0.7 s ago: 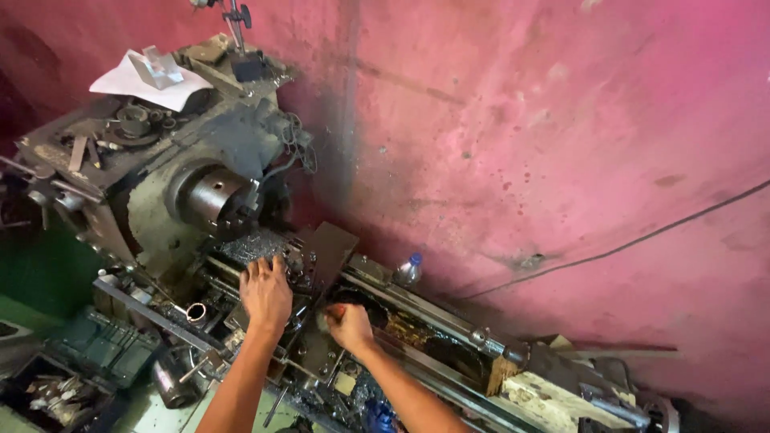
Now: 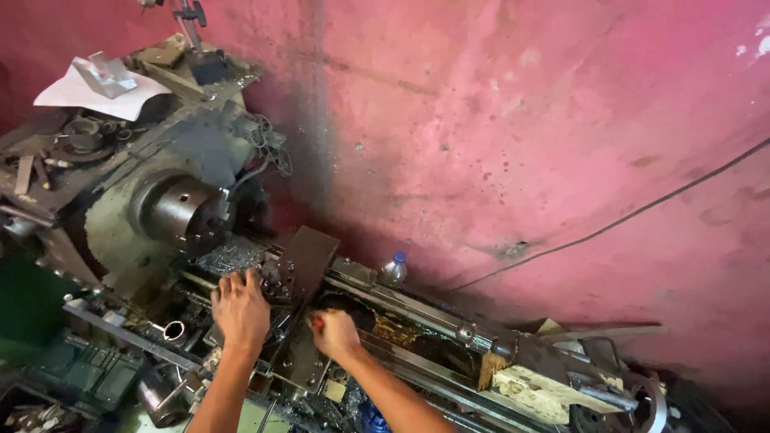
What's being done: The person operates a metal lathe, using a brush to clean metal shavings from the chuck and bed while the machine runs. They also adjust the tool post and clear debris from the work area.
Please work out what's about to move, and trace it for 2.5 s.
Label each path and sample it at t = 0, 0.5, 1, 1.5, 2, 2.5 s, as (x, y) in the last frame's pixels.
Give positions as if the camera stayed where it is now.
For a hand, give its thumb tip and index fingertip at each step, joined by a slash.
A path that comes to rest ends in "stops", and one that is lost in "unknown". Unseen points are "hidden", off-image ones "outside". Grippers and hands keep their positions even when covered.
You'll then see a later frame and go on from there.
small metal lathe handwheel with orange handle: (313, 322) (312, 321) (306, 334) (304, 335) (302, 331) (313, 324)
right hand: (317, 327)/(308, 319) (317, 322)/(319, 327) (307, 329)/(304, 334) (305, 331)/(302, 331) (295, 325)/(302, 324) (313, 325)/(310, 319)

